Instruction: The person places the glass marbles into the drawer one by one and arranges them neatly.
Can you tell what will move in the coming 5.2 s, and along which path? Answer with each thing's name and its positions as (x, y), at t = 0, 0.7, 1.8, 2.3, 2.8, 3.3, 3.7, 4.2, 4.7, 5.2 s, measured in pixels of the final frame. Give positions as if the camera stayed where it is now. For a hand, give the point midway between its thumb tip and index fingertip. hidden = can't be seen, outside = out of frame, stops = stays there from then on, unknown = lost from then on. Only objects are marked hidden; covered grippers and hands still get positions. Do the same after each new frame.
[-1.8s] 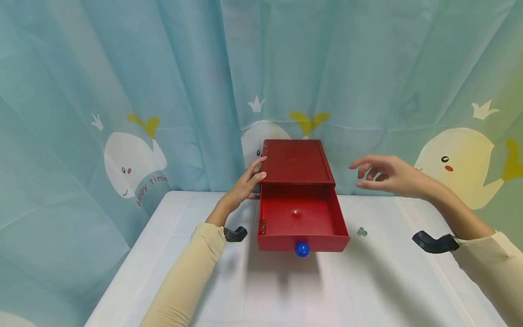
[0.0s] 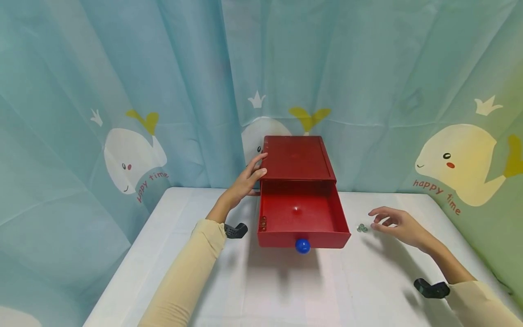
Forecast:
clear green glass marble: (366, 230) (366, 230) (365, 230) (365, 229) (366, 229) (366, 229) (368, 226) (372, 216) (375, 202) (380, 183)
right hand: (371, 223) (366, 228) (365, 233) (365, 233) (366, 232) (367, 233) (370, 229) (373, 219) (377, 206) (382, 188)

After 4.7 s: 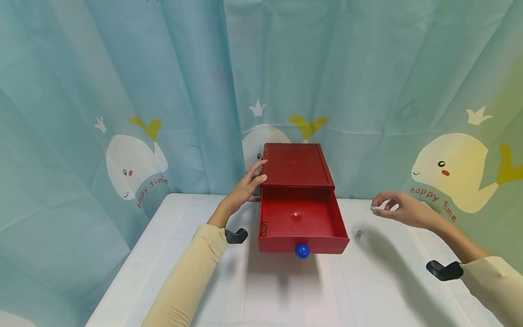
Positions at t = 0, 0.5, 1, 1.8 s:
clear green glass marble: (373, 208) (377, 189) (375, 175) (350, 160)
right hand: (375, 213) (379, 194) (379, 180) (352, 164)

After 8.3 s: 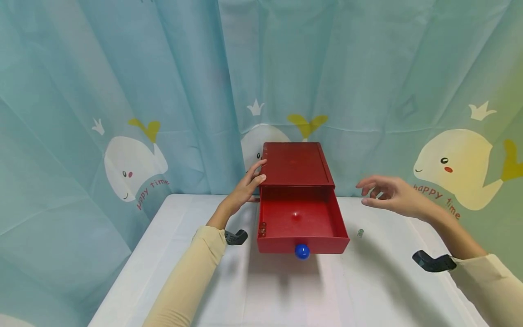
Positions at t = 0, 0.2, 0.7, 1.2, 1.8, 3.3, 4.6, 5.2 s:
clear green glass marble: (361, 231) (361, 231) (361, 231) (361, 231) (361, 231) (360, 231) (367, 219) (371, 201)
right hand: (362, 197) (363, 203) (365, 213) (364, 224) (361, 231) (362, 233) (369, 222) (374, 205)

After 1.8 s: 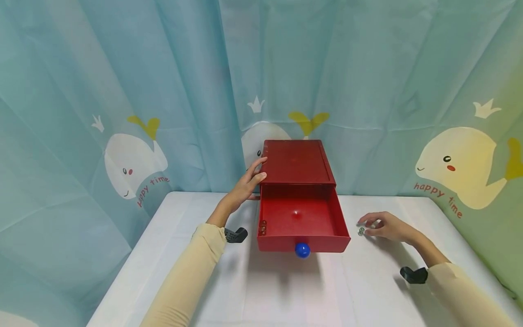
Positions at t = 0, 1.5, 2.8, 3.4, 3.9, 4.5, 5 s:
clear green glass marble: (361, 230) (361, 229) (368, 217) (373, 199) (375, 181) (371, 169) (348, 170)
right hand: (362, 230) (363, 232) (370, 220) (375, 203) (378, 186) (375, 173) (352, 173)

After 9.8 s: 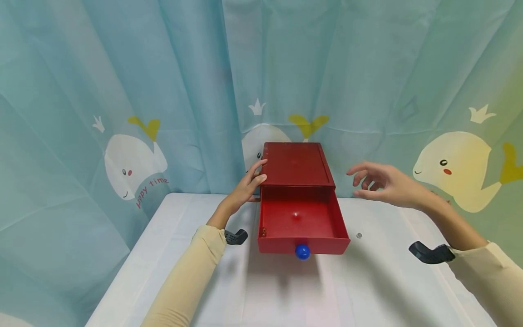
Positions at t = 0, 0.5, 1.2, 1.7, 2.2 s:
right hand: (353, 187) (360, 204) (361, 223) (361, 234) (359, 238)

